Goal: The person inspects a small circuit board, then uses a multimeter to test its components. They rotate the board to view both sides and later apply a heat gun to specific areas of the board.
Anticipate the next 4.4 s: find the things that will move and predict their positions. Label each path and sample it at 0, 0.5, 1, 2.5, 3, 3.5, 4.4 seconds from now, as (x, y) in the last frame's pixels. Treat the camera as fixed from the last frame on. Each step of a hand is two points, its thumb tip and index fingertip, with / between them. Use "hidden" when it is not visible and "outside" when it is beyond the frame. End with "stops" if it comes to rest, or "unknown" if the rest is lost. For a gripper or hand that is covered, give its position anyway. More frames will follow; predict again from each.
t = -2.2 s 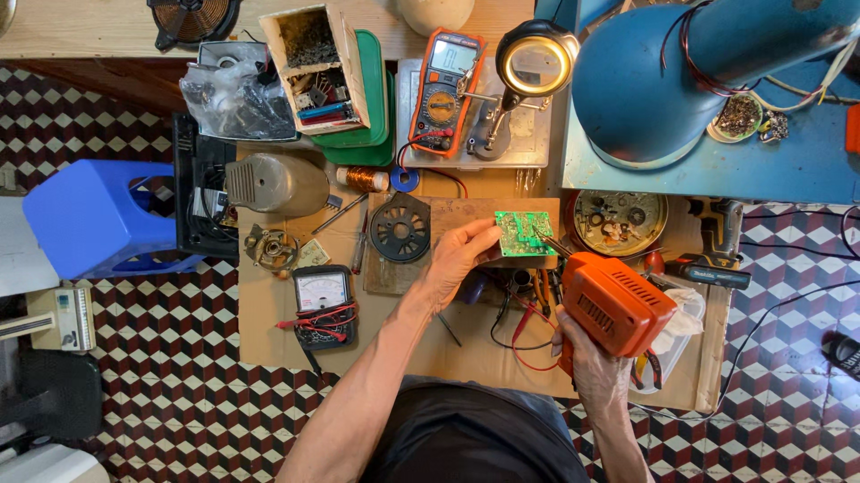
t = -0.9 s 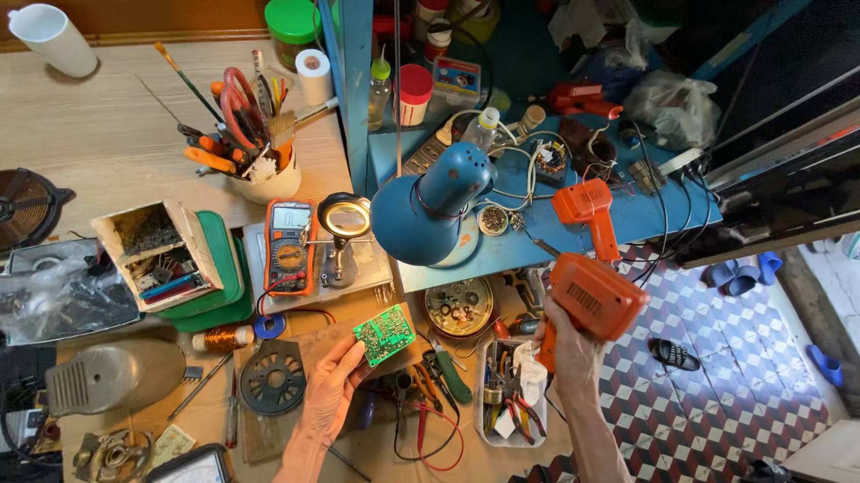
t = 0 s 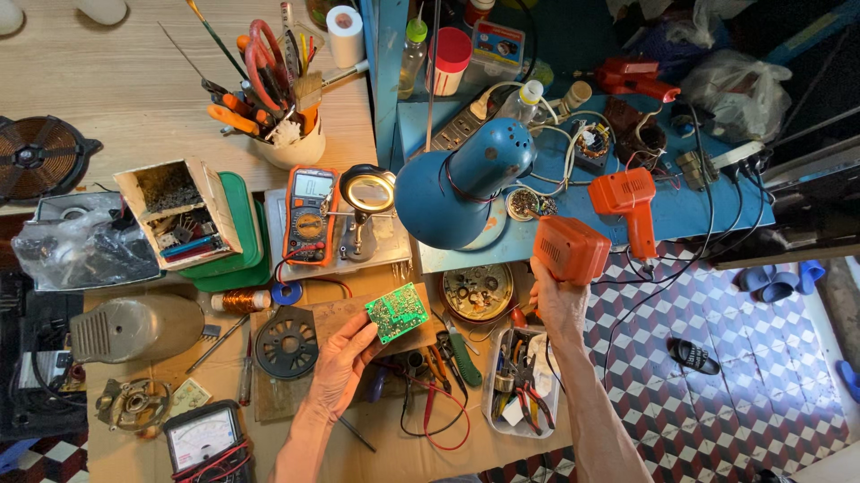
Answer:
orange soldering gun: (568, 252) (568, 251) (575, 241) (487, 377) (493, 375) (474, 369) (465, 367)
right hand: (534, 261)/(538, 271) (537, 258)/(540, 270) (535, 253)/(542, 252) (449, 397)/(450, 390) (454, 394)/(456, 388) (445, 396)/(438, 383) (431, 395)/(437, 380)

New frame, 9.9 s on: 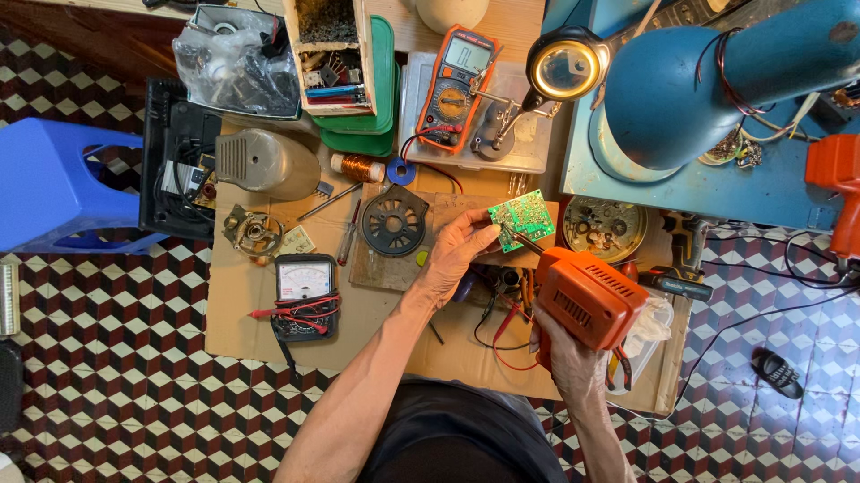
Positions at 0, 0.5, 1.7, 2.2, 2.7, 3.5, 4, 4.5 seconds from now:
small green circuit board: (521, 220) (520, 220) (519, 222) (520, 218) (514, 209) (514, 218) (553, 231) (578, 208)
orange soldering gun: (587, 299) (587, 300) (587, 300) (586, 294) (642, 347) (629, 330) (637, 329) (637, 329)
left hand: (493, 231)/(498, 216) (492, 231)/(497, 216) (491, 231)/(496, 217) (485, 228)/(492, 215) (483, 216)/(493, 204) (485, 221)/(493, 207) (524, 247)/(529, 212) (558, 246)/(572, 204)
right hand: (539, 310)/(538, 305) (540, 308)/(540, 302) (539, 308)/(538, 303) (535, 306)/(535, 302) (626, 364)/(670, 369) (610, 351)/(656, 350) (626, 302)/(597, 288) (592, 227)/(582, 198)

